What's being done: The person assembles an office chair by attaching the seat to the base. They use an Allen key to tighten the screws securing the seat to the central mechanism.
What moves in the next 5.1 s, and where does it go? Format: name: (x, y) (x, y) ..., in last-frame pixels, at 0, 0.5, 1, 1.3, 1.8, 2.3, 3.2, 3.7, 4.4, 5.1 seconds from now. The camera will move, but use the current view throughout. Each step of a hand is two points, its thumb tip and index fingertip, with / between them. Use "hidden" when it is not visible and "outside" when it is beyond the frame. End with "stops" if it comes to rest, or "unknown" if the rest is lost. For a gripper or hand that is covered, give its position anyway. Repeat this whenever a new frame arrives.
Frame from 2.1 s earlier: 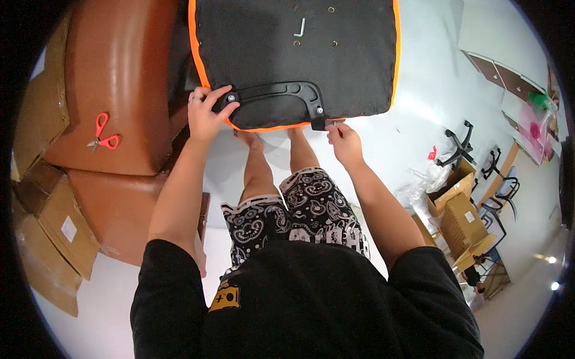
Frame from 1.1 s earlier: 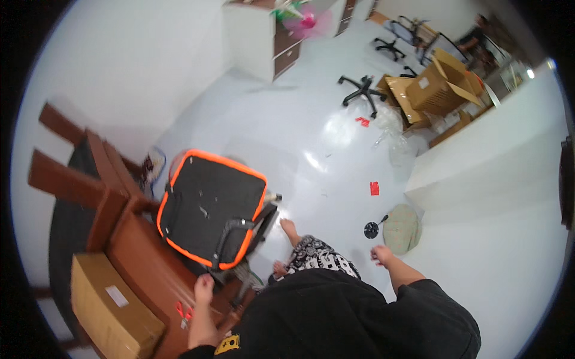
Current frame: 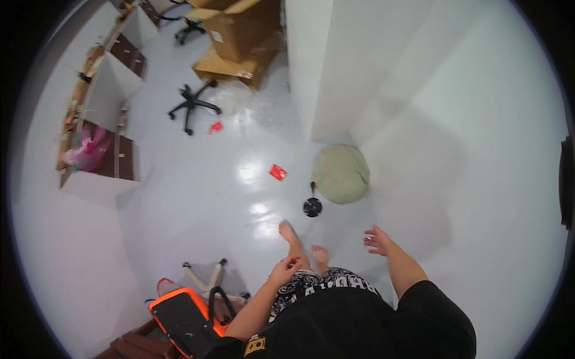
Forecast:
round black seat mechanism with lever: (312, 207) (312, 207) (298, 212) (298, 214) (278, 221) (235, 313) (183, 345) (214, 338) (188, 319) (207, 328)
silver Allen key: (190, 341) (190, 341) (190, 341) (190, 341) (190, 341) (190, 341) (190, 341) (190, 341) (165, 324) hidden
bunch of silver screws: hidden (329, 181) (315, 190) (319, 191) (328, 228) hidden hidden hidden hidden hidden
left hand: (295, 260)/(295, 254) (305, 224)/(308, 230) (299, 198)/(291, 198) (300, 205)/(294, 204) (274, 232)/(270, 239) (260, 327)/(265, 327) (203, 348)/(202, 344) (226, 341)/(226, 336) (207, 326)/(205, 322) (226, 330)/(225, 325)
right hand: (369, 225)/(361, 230) (329, 216)/(331, 219) (317, 192)/(318, 186) (319, 195)/(319, 191) (328, 226)/(328, 228) (328, 186)/(330, 183) (193, 261)/(196, 261) (164, 285)/(167, 281) (167, 310)/(165, 309) (193, 328)/(193, 334)

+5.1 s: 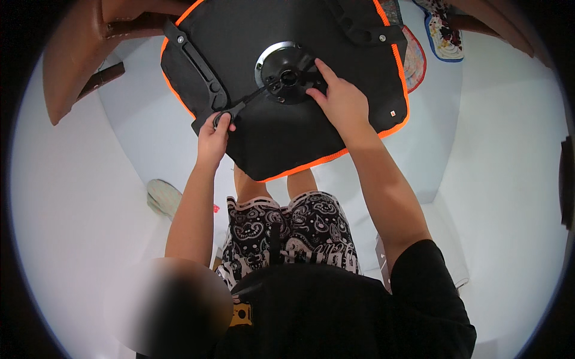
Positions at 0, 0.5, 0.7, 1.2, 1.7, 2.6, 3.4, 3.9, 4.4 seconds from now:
round black seat mechanism with lever: (286, 74) (291, 75) (290, 74) (293, 72) (295, 74) (347, 71) stops
bunch of silver screws: hidden hidden hidden hidden hidden hidden hidden (243, 230) (256, 187)
left hand: (227, 114)/(231, 118) (232, 115)/(233, 118) (232, 115)/(234, 118) (236, 130)/(228, 118) (299, 123)/(267, 85) (283, 160)/(276, 159) (241, 240)/(244, 235) (262, 166)/(269, 158) (197, 46)/(198, 48)
right hand: (313, 90)/(321, 66) (316, 88)/(321, 64) (316, 88)/(320, 64) (317, 86)/(322, 63) (319, 93)/(322, 65) (337, 201)/(328, 198) (242, 244)/(236, 234) (254, 229)/(251, 227) (268, 190)/(261, 185)

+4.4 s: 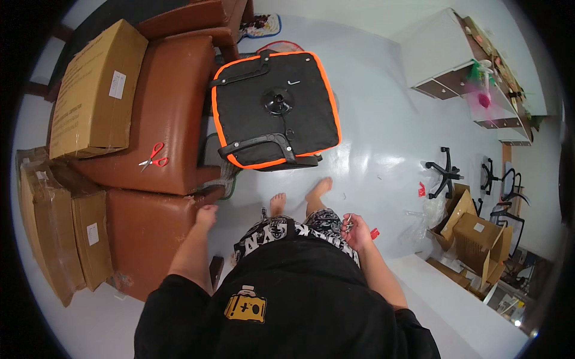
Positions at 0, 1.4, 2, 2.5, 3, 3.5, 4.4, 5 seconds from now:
black chair seat with orange trim: (276, 109) (280, 115) (294, 113) (302, 106) (290, 99) stops
round black seat mechanism with lever: (278, 101) (278, 101) (278, 101) (278, 101) (278, 101) (278, 101) (297, 87) (296, 91)
silver Allen key: hidden hidden hidden hidden (272, 166) (273, 150) (274, 121) (274, 121)
bunch of silver screws: (348, 223) hidden hidden hidden hidden hidden (288, 120) (288, 120)
left hand: (214, 208)/(216, 209) (225, 116)/(228, 124) (242, 134)/(246, 140) (279, 147)/(286, 154) (272, 162)/(277, 160) (283, 128)/(291, 117) (293, 101)/(288, 78) (294, 105)/(290, 81)
right hand: (355, 215)/(348, 219) (311, 165)/(310, 166) (344, 150)/(340, 147) (361, 108)/(362, 112) (338, 132)/(335, 127) (292, 136)/(289, 131) (315, 105)/(317, 102) (307, 110)/(310, 104)

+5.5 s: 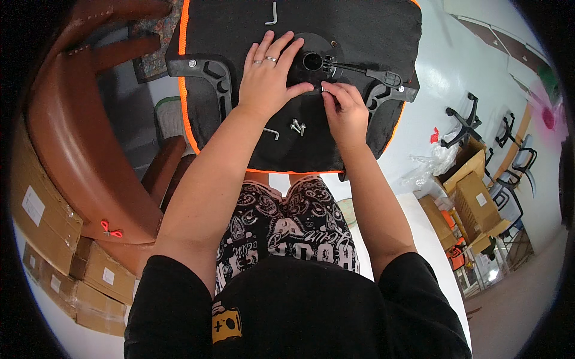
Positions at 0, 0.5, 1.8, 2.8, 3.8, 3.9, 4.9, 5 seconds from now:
round black seat mechanism with lever: (312, 62) hidden (323, 58) (325, 58) hidden hidden (322, 60) (322, 59)
right hand: (323, 94)/(326, 84) (322, 89)/(333, 89) (328, 88)/(345, 91) (329, 91)/(342, 85) (329, 87)/(344, 86) (330, 87)/(345, 87) (322, 127)/(324, 115) (321, 129)/(324, 120)

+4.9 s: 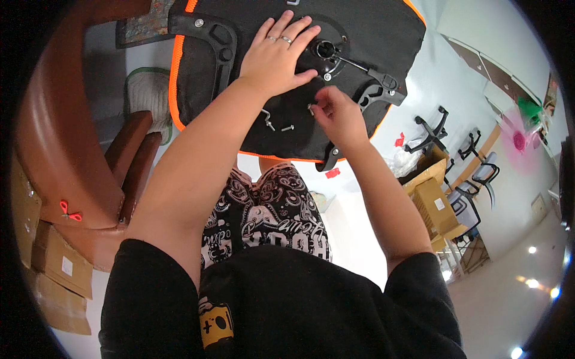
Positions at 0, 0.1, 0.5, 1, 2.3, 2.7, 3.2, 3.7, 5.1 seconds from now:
silver screw: (311, 108) (316, 109) (365, 52) (342, 41) (341, 39) (340, 37) hidden hidden hidden
right hand: (312, 112)/(317, 101) (311, 114)/(315, 106) (366, 52)/(367, 47) (340, 41)/(348, 36) (342, 40)/(351, 40) (342, 40)/(349, 42) (347, 42)/(352, 39) (350, 43)/(350, 36) (344, 37)/(352, 38)

